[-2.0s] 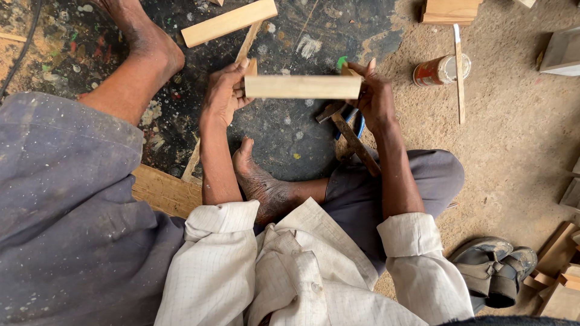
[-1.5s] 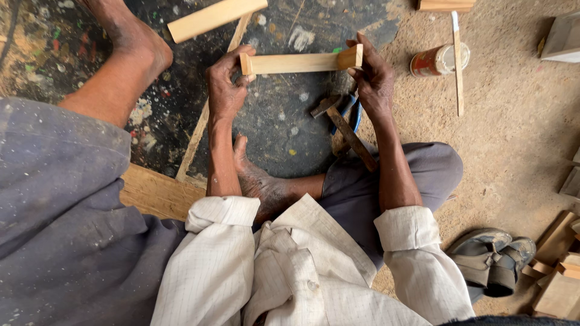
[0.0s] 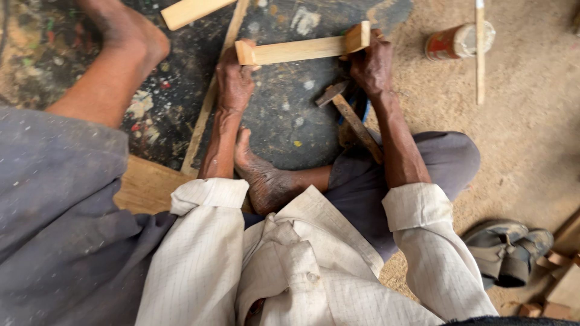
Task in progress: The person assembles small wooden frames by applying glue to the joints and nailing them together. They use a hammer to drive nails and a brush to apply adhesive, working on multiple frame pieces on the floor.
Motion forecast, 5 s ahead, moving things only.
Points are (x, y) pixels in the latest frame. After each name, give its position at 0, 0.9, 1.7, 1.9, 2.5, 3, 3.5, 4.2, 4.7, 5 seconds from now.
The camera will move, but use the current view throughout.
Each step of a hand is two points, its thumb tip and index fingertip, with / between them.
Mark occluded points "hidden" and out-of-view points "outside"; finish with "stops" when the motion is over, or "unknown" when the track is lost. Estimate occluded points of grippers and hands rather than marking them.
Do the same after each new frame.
U-shaped wooden frame: (301, 51) (306, 50) (303, 55) (301, 53) (285, 43) (281, 43) (282, 42) (293, 44) stops
wooden-handled hammer: (353, 120) (353, 120) (353, 120) (353, 120) (353, 120) (350, 111) (388, 69) (412, 70) (430, 64) (432, 62)
left hand: (254, 55)/(254, 41) (265, 51)/(256, 23) (201, 28)/(162, 3) outside (327, 63)/(320, 26) (327, 68)/(327, 44) (329, 64)/(327, 43) (330, 81)/(315, 56) (356, 102)/(360, 86) (349, 68)/(365, 52)
right hand: (350, 43)/(348, 29) (363, 28)/(366, 24) (356, 44)/(357, 26) (345, 44)/(362, 2) (333, 62)/(336, 36) (340, 122)/(349, 96) (356, 91)/(377, 72) (382, 94)/(413, 74) (393, 92)/(425, 70) (388, 92)/(423, 69)

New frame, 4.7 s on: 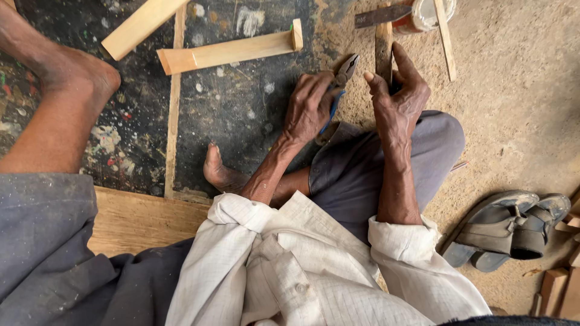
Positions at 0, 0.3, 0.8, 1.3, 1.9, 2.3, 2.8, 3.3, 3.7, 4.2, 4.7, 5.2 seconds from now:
U-shaped wooden frame: (236, 51) (236, 51) (236, 51) (236, 51) (236, 51) (244, 51) (248, 49) (253, 49) (238, 48) (242, 30) (244, 44) (239, 58)
wooden-handled hammer: (383, 50) (380, 50) (381, 54) (392, 56) (339, 67) (319, 55) (326, 76) stops
blue-handled pliers: (337, 91) (337, 92) (339, 87) (321, 107) stops
left hand: (332, 91)/(333, 73) (321, 55)/(333, 35) (319, 69)/(331, 52) (401, 129)/(412, 131) (207, 67)/(179, 48) (215, 54)/(198, 34) (219, 59)/(205, 45) (221, 60)/(209, 46) (208, 58)/(201, 38) (193, 47)/(132, 14) (199, 49)/(184, 27) (204, 62)/(195, 50)
right hand: (366, 75)/(397, 45) (360, 77)/(393, 44) (367, 71)/(395, 39) (379, 60)/(411, 30) (345, 62)/(364, 22) (340, 56)/(342, 24) (310, 39)/(315, 22) (312, 43)/(320, 26) (309, 39)/(308, 19) (327, 23)/outside (317, 33)/(332, 30) (302, 40)/(309, 26)

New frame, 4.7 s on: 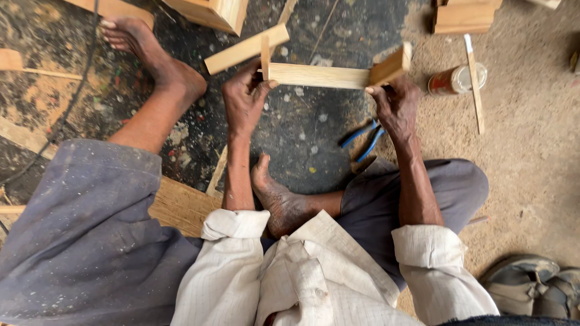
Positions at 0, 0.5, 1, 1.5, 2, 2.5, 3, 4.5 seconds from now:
U-shaped wooden frame: (320, 76) (310, 87) (305, 92) (295, 104) (278, 93) (276, 87) (278, 92) (292, 88)
left hand: (275, 78)/(268, 60) (269, 91)/(264, 81) (268, 94)/(262, 83) (258, 73)/(252, 60) (261, 78)/(266, 70) (268, 81)/(264, 71) (269, 82)/(263, 69) (261, 78)/(244, 61)
right hand: (366, 86)/(378, 87) (353, 88)/(360, 80) (341, 98)/(353, 86) (331, 124)/(343, 115) (310, 114)/(307, 115) (310, 103)/(305, 102) (308, 102)/(303, 103) (327, 102)/(337, 92)

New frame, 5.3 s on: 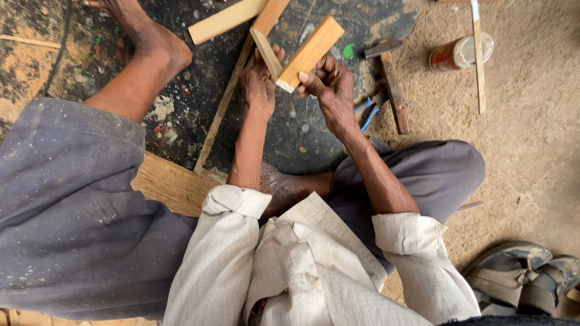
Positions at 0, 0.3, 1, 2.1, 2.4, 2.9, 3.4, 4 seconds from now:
U-shaped wooden frame: (269, 58) (267, 55) (261, 51) (259, 53) (258, 52) (257, 51) (282, 66) (293, 63)
left hand: (264, 52)/(263, 42) (262, 55)/(263, 44) (256, 56)/(259, 46) (252, 56)/(255, 46) (249, 57)/(254, 47) (250, 58)/(256, 46) (270, 61)/(267, 48) (254, 76)/(250, 70)
right hand: (303, 73)/(305, 70) (303, 72)/(305, 69) (297, 69)/(300, 68) (294, 71)/(297, 70) (293, 71)/(295, 68) (292, 71)/(295, 69) (324, 82)/(327, 72) (340, 73)/(344, 59)

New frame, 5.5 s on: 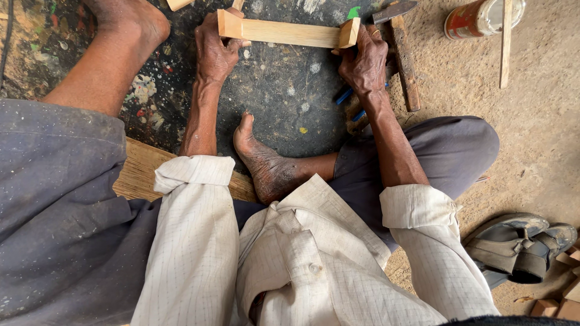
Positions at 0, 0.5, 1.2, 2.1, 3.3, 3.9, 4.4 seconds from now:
U-shaped wooden frame: (288, 34) (287, 33) (267, 29) (271, 34) (285, 31) (296, 33) (296, 33)
flat pale wooden slat: (180, 4) (180, 4) (180, 4) (180, 4) (180, 4) outside outside
wooden-handled hammer: (403, 56) (403, 56) (386, 70) (354, 92) (378, 102) (310, 117) (312, 113)
left hand: (246, 35)/(241, 17) (244, 30)/(239, 14) (310, 53)/(317, 21) (316, 46)/(325, 31) (328, 46)/(332, 17) outside outside
right hand: (342, 43)/(345, 24) (343, 44)/(344, 25) (378, 62)/(380, 62) (348, 95)/(344, 90) (370, 98)/(362, 96) (304, 119)/(301, 109) (302, 115)/(311, 115)

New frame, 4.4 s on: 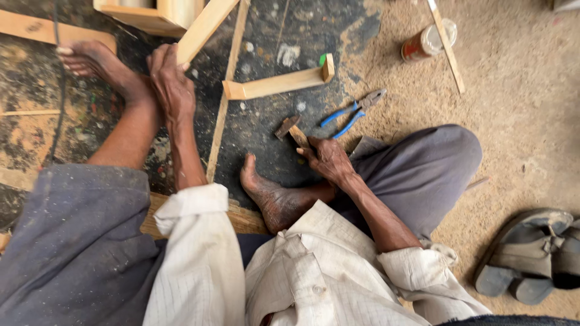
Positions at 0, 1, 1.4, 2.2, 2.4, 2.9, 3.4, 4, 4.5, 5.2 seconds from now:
flat pale wooden slat: (208, 24) (278, 79) (277, 78) (283, 78) (285, 78) (281, 91) (285, 110) (284, 105) (273, 74) (275, 77)
left hand: (183, 70)/(177, 45) (241, 83)/(244, 59) (230, 93)/(230, 69) (223, 96)/(220, 73) (222, 95)/(220, 71) (238, 101)/(237, 84) (249, 125)/(249, 108) (247, 119)/(248, 101) (243, 89)/(242, 69) (238, 92)/(237, 73)
right hand: (301, 150)/(309, 150) (344, 83)/(353, 59) (329, 64)/(330, 39) (331, 66)/(324, 42) (328, 67)/(322, 45) (337, 76)/(330, 65) (350, 100)/(344, 89) (350, 97)/(344, 85) (341, 67)/(336, 54) (331, 78)/(341, 51)

